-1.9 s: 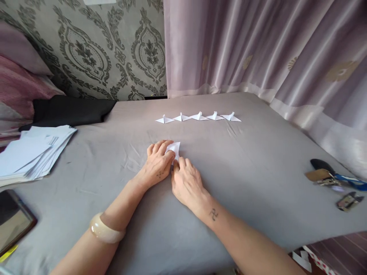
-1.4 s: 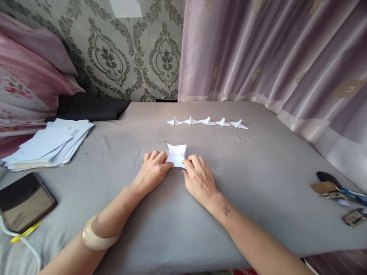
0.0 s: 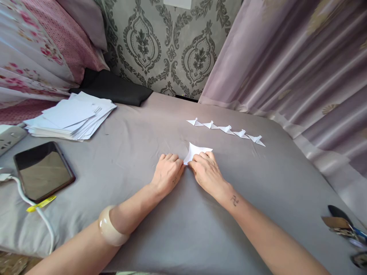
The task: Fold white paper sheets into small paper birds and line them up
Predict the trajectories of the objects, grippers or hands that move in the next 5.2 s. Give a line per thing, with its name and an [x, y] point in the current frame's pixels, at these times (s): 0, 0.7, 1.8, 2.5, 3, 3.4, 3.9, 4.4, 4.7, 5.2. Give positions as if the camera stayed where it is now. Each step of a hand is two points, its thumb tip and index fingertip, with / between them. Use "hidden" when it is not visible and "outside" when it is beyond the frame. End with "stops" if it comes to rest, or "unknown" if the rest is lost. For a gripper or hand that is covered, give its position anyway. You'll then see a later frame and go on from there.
partly folded white paper: [194, 154] [192, 155] [191, 154] [195, 156] [194, 155] [195, 159] [199, 157] [198, 157] [193, 158] [202, 161]
left hand: [183, 164]/[179, 170] [181, 163]/[178, 168] [179, 163]/[181, 165] [187, 177]/[184, 176] [189, 177]/[192, 165] [189, 178]/[193, 166] [190, 178]/[192, 165] [190, 178]/[193, 167] [190, 180]/[192, 169] [191, 182]/[195, 170]
right hand: [191, 164]/[192, 170] [192, 163]/[192, 167] [192, 163]/[192, 166] [202, 162]/[203, 169] [198, 162]/[200, 168] [198, 161]/[201, 165] [205, 171]/[200, 169] [203, 171]/[198, 164] [199, 173]/[193, 167] [214, 170]/[212, 164]

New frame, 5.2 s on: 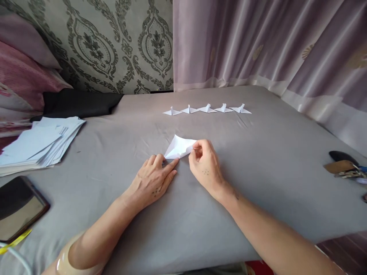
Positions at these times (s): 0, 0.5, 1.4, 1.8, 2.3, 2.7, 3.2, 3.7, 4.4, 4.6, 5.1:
partly folded white paper: [180, 147] [179, 147] [175, 148] [173, 149] [169, 149] [168, 149] [177, 146] [184, 147] [183, 165] [181, 166] [170, 164]
left hand: [174, 172]/[178, 159] [175, 171]/[173, 157] [175, 172]/[173, 157] [174, 172]/[175, 158] [175, 172]/[175, 157] [176, 171]/[175, 158] [174, 158]/[174, 159] [175, 158]/[176, 154] [170, 160]/[171, 159] [169, 161]/[170, 162] [165, 159]/[166, 162]
right hand: [194, 152]/[190, 147] [186, 164]/[175, 159] [183, 154]/[174, 154] [179, 152]/[171, 154] [169, 157]/[160, 161] [169, 153]/[159, 159] [189, 153]/[180, 153] [183, 143]/[179, 140] [181, 142]/[182, 140] [179, 144]/[180, 142] [173, 157]/[169, 159]

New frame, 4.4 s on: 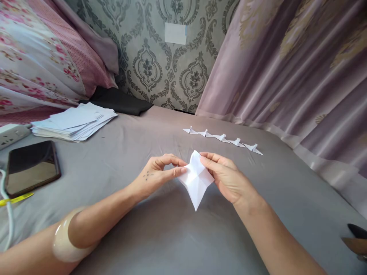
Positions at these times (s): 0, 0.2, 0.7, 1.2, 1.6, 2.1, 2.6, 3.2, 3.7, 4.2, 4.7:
partly folded white paper: [196, 179] [194, 180] [187, 173] [185, 171] [185, 173] [187, 172] [189, 171] [192, 181] [189, 185] [187, 191] [183, 174]
left hand: [187, 169]/[187, 170] [186, 170]/[186, 171] [184, 167]/[183, 170] [183, 170]/[188, 170] [183, 170]/[186, 169] [182, 166]/[183, 167] [181, 164]/[179, 169] [186, 171]/[183, 166] [183, 167]/[181, 174] [185, 171]/[184, 179] [177, 158]/[178, 166]
right hand: [200, 157]/[199, 156] [198, 159]/[197, 157] [191, 168]/[188, 168] [193, 168]/[188, 171] [194, 168]/[190, 174] [197, 163]/[195, 170] [195, 164]/[191, 161] [194, 165]/[191, 172] [192, 168]/[187, 175] [188, 170]/[189, 176] [196, 183]/[188, 166]

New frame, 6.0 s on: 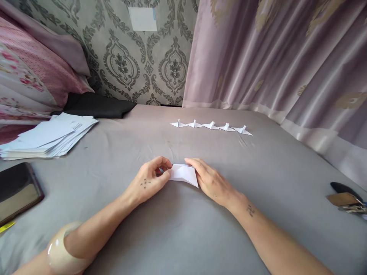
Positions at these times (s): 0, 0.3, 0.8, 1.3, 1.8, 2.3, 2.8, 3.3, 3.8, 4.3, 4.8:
left hand: [172, 171]/[172, 170] [174, 169]/[172, 170] [173, 168]/[174, 165] [174, 164]/[178, 166] [175, 161]/[178, 158] [178, 168]/[175, 158] [181, 172]/[179, 165] [182, 172]/[181, 170] [180, 170]/[180, 169] [180, 170]/[181, 171] [177, 170]/[181, 171]
right hand: [201, 174]/[184, 160] [204, 168]/[200, 163] [195, 173]/[191, 164] [196, 162]/[191, 169] [192, 169]/[186, 165] [191, 170]/[191, 163] [187, 175]/[188, 168] [188, 174]/[187, 172] [189, 171]/[187, 169] stops

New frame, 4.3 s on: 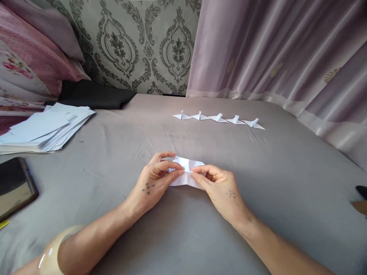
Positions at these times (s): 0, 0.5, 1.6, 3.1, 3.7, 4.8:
partly folded white paper: [187, 173] [187, 170] [186, 173] [186, 180] stops
left hand: [182, 171]/[184, 172] [180, 170]/[184, 171] [180, 169]/[182, 171] [187, 176]/[187, 177] [187, 178]/[186, 179] [185, 179]/[186, 180]
right hand: [192, 173]/[191, 172] [193, 172]/[191, 172] [198, 171]/[193, 172] [195, 178]/[192, 179] [197, 178]/[193, 182] [198, 179]/[193, 184]

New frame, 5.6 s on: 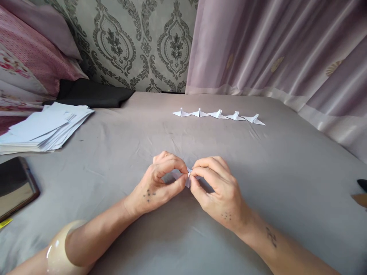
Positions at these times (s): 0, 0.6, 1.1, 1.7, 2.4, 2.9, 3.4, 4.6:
partly folded white paper: [186, 177] [187, 176] [187, 184] [188, 173] [190, 174] [190, 177] [190, 178] [184, 163]
left hand: [184, 176]/[187, 180] [186, 175]/[187, 176] [187, 176]/[186, 177] [187, 172]/[190, 173] [189, 172]/[192, 175] [188, 173]/[191, 175] [188, 172]/[191, 175] [176, 152]/[176, 159]
right hand: [198, 176]/[193, 182] [196, 177]/[191, 177] [196, 176]/[194, 180] [196, 172]/[192, 174] [201, 174]/[194, 176] [200, 175]/[197, 179] [200, 174]/[196, 178] [193, 177]/[191, 159]

